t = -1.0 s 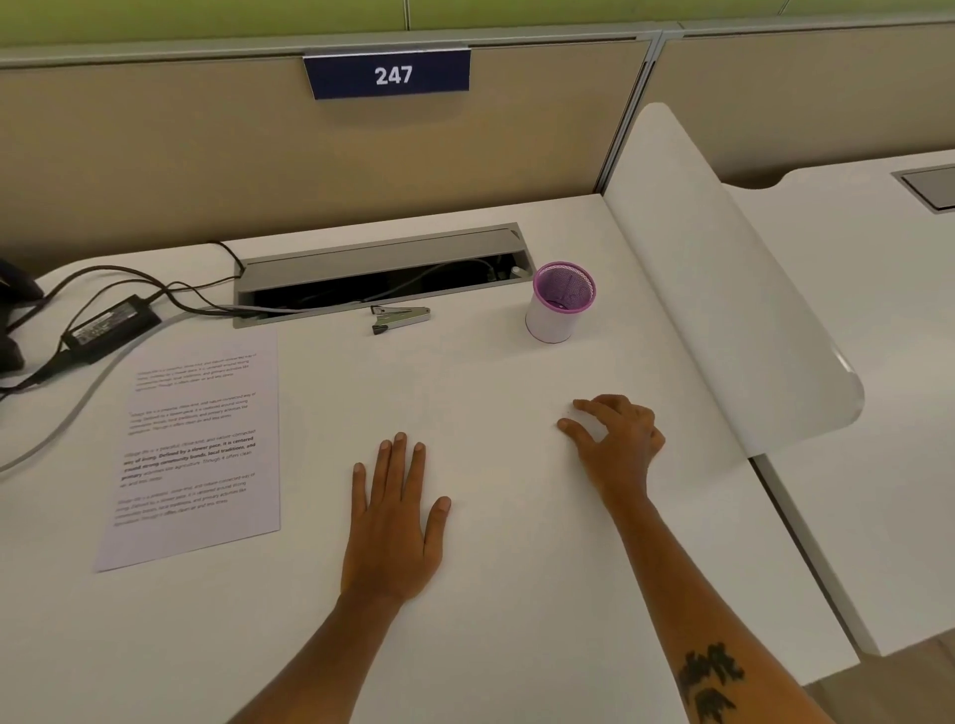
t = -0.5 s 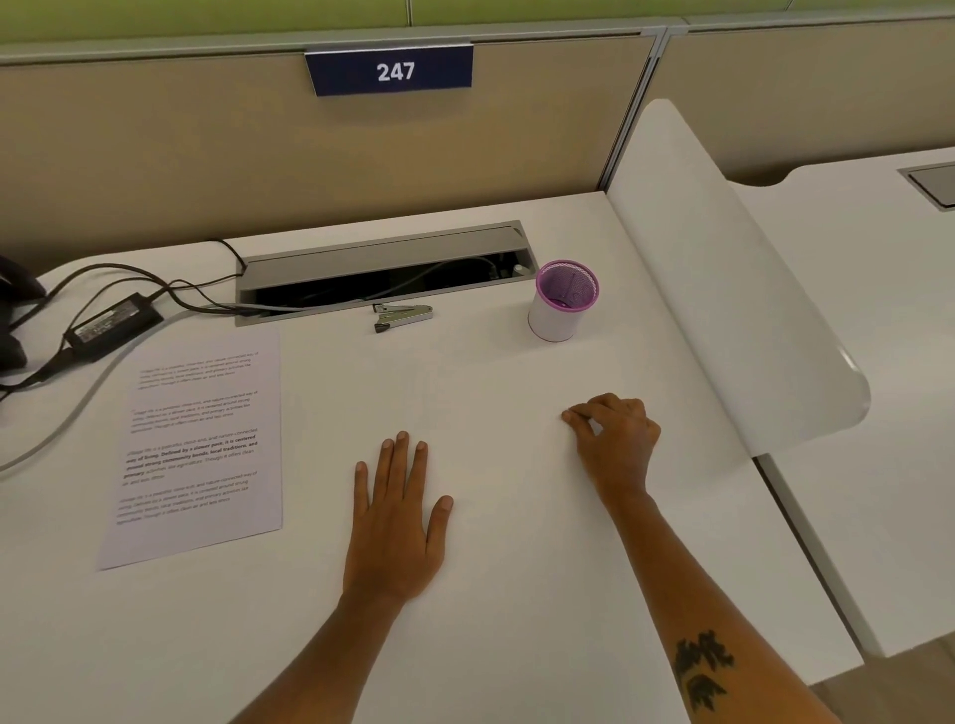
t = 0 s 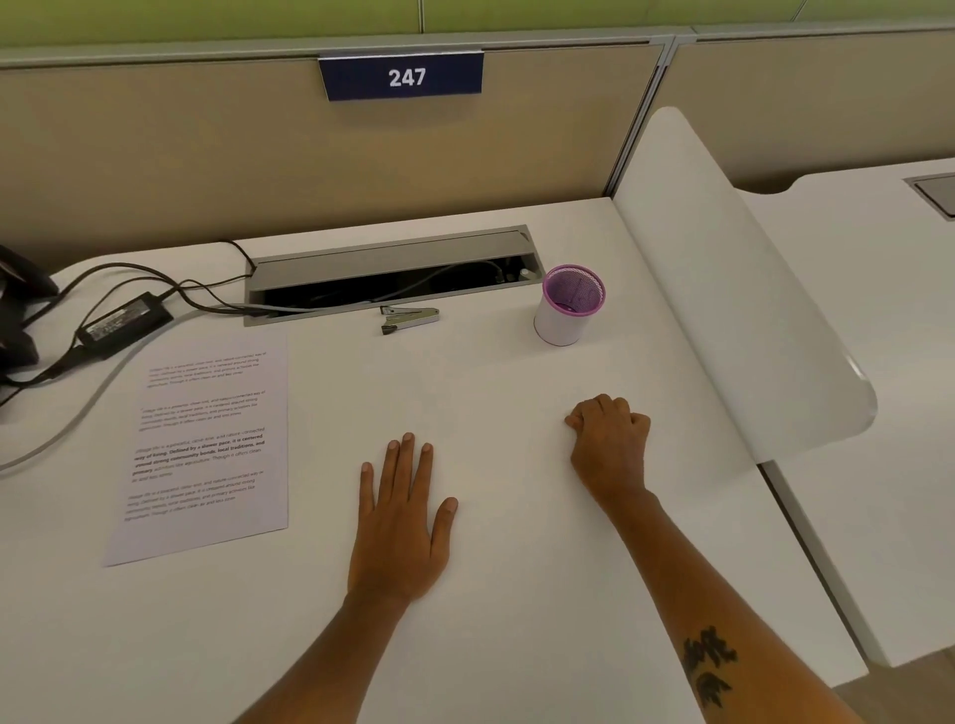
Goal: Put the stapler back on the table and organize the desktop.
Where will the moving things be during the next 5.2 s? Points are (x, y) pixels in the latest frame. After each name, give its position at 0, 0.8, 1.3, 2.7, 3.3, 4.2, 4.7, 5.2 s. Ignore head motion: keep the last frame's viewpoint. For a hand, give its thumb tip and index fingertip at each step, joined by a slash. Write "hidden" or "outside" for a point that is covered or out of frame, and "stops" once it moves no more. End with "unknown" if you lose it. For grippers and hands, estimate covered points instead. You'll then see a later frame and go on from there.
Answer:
tiny metal staple: (567, 421) (586, 276) (583, 277) hidden hidden hidden hidden hidden
tiny metal staple: hidden (580, 422) (580, 422) hidden (561, 415) (575, 322) (582, 270) (584, 281)
right hand: (588, 418)/(583, 428) (591, 273)/(592, 281) (592, 282)/(587, 278) (566, 418)/(572, 408) (573, 416)/(569, 419) (621, 386)/(598, 377) (591, 272)/(592, 273) (593, 283)/(591, 279)

